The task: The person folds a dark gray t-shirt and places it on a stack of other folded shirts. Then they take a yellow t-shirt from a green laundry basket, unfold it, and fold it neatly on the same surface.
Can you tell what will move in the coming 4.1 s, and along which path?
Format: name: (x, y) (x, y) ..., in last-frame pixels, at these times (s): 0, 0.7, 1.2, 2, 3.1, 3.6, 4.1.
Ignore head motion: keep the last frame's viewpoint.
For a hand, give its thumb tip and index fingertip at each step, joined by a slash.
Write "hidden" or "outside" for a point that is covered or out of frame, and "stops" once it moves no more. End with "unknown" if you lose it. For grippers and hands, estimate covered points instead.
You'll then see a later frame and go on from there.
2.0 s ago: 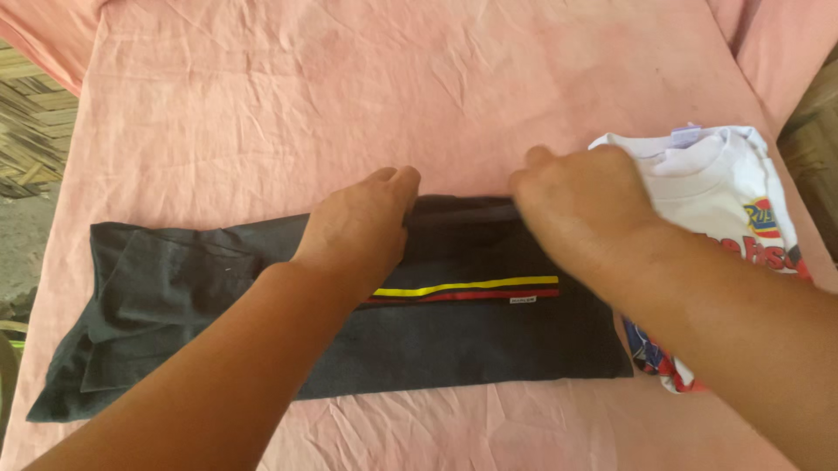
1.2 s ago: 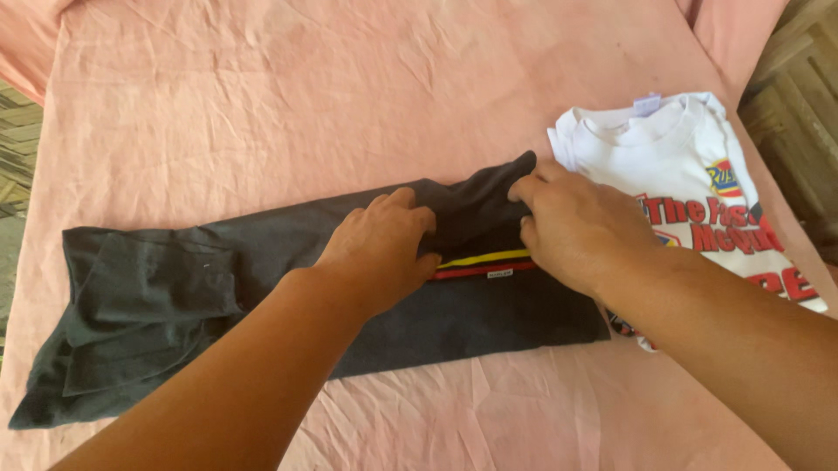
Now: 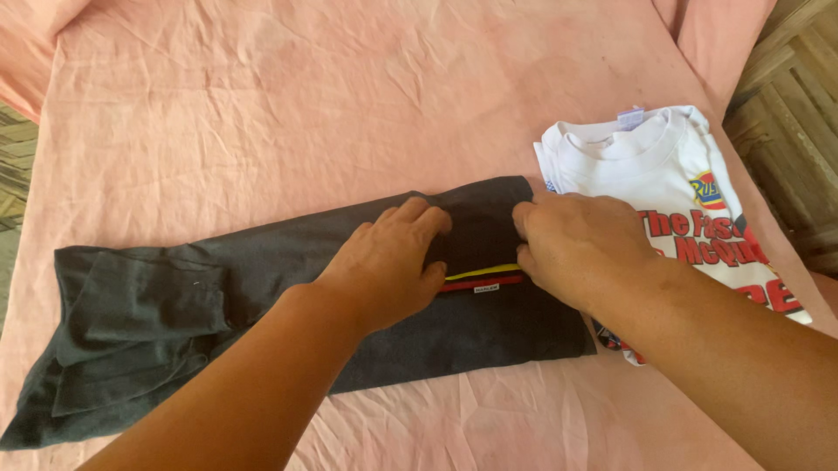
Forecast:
dark gray t-shirt: (314, 304) (315, 304) (307, 309) (306, 313) (297, 316) (256, 325) (218, 333)
left hand: (440, 267)/(443, 235) (445, 264)/(447, 251) (380, 274)/(394, 248) (393, 289)/(352, 217) (421, 261)/(403, 240) (387, 188)/(415, 217) (246, 237)/(290, 241)
right hand: (530, 251)/(543, 243) (546, 228)/(537, 226) (559, 249)/(548, 242) (497, 238)/(492, 186) (485, 235)/(513, 211) (379, 245)/(410, 211) (252, 215)/(252, 213)

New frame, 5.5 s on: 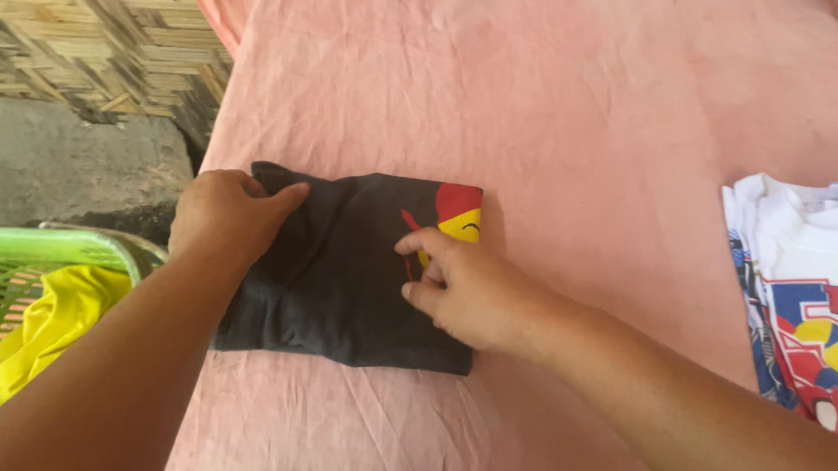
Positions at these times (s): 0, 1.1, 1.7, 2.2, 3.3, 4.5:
dark gray t-shirt: (351, 272) (344, 271) (348, 269) (343, 268) (361, 285) (294, 271)
left hand: (293, 198)/(258, 213) (242, 233)/(229, 234) (253, 244)/(226, 249) (353, 264)/(346, 216) (338, 220)/(324, 198) (312, 178)/(382, 194)
right hand: (400, 291)/(404, 255) (362, 345)/(330, 247) (348, 347)/(337, 245) (341, 333)/(358, 248) (410, 302)/(478, 206) (202, 330)/(262, 313)

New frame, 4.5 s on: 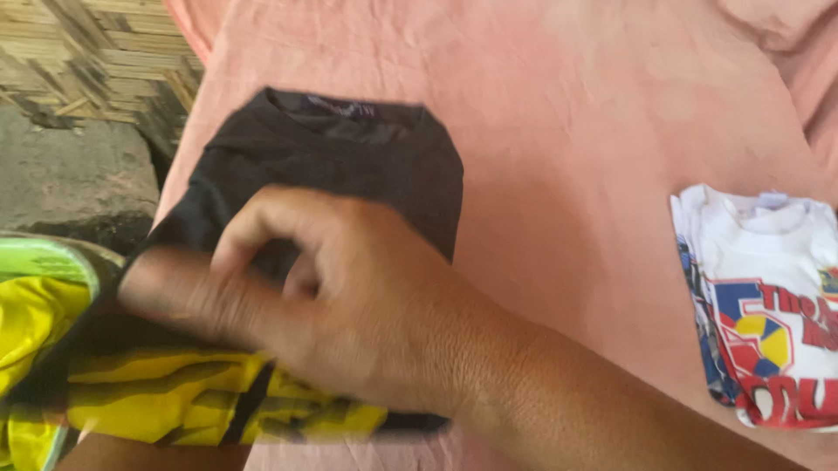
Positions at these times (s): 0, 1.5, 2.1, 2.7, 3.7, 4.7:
dark gray t-shirt: (295, 255) (502, 281) (755, 374) outside (788, 349) (830, 329)
left hand: (312, 168)/(377, 188) (449, 190)/(482, 219) (654, 223)/(726, 268) (834, 306)/outside (717, 248)/(690, 214) (633, 248)/(607, 218)
right hand: (212, 301)/(265, 293) (553, 206)/(529, 207) outside/(755, 253) outside (826, 306)/(837, 251) outside

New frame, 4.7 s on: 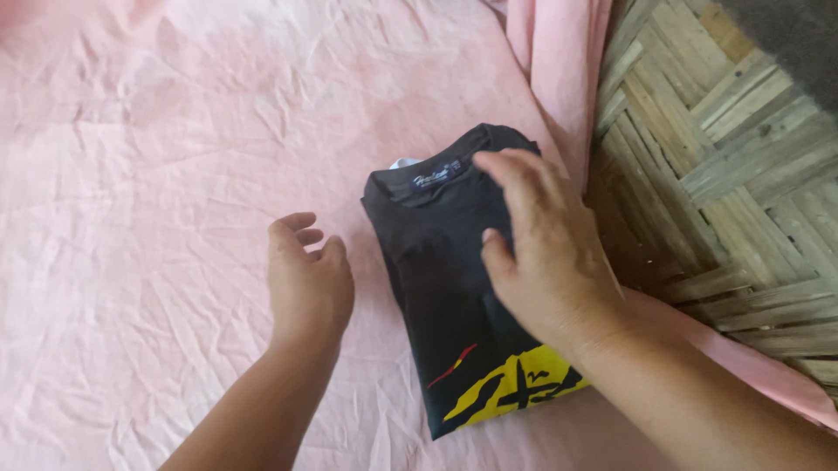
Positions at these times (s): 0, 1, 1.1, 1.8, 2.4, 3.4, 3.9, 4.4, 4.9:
left hand: (334, 242)/(312, 220) outside outside outside outside outside outside outside outside
right hand: (491, 229)/(488, 152) (58, 439)/(32, 435) outside/(4, 460) outside outside outside outside outside outside

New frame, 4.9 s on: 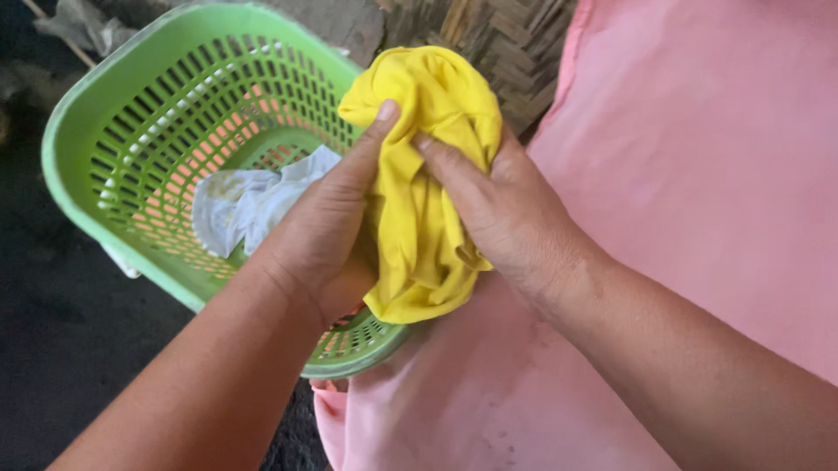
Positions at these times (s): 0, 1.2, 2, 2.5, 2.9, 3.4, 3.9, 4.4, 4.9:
yellow t-shirt: (426, 183) (791, 349) (814, 368) (780, 348) (835, 389) outside (818, 402) (822, 401) (766, 394)
left hand: (387, 112)/(448, 135) (725, 254)/(720, 206) outside/(835, 391) outside (828, 403)/(834, 364) outside outside outside (807, 419)/(793, 363)
right hand: (425, 138)/(418, 103) outside outside outside outside outside outside outside outside

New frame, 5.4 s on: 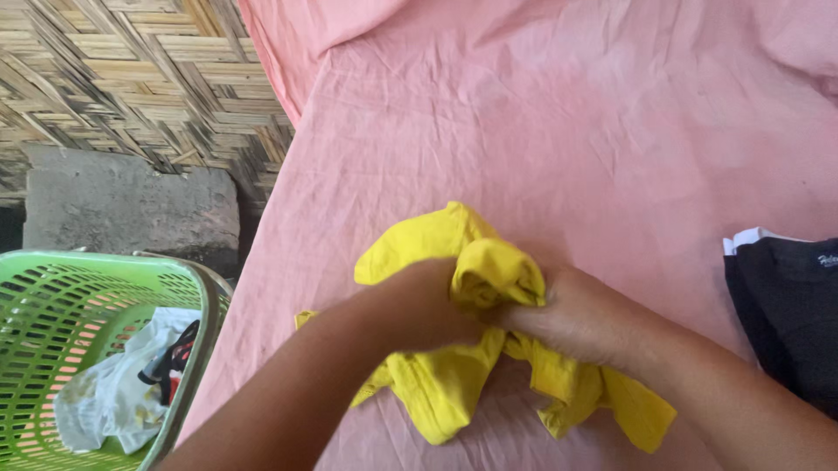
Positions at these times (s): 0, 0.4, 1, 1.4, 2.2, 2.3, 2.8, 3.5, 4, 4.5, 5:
yellow t-shirt: (465, 314) (493, 299) (528, 238) (539, 248) (532, 277) (531, 272) (496, 278) (475, 290) (469, 287) (461, 281) (472, 276)
left hand: (477, 342)/(485, 298) (423, 320)/(418, 309) (392, 231)/(407, 214) (375, 258)/(387, 265) (416, 302)/(424, 316) (420, 291)/(436, 308) (321, 203)/(332, 191) (321, 293)/(329, 270) (386, 324)/(383, 288) (439, 327)/(432, 328) (435, 374)/(436, 359)
right hand: (484, 313)/(474, 286) (522, 276)/(524, 274) (619, 309)/(583, 260) (539, 346)/(520, 322) (484, 410)/(486, 383) (482, 382)/(486, 369) (475, 391)/(469, 343) (472, 408)/(437, 336) (478, 468)/(459, 404) (445, 374)/(452, 357) (459, 354)/(465, 339)

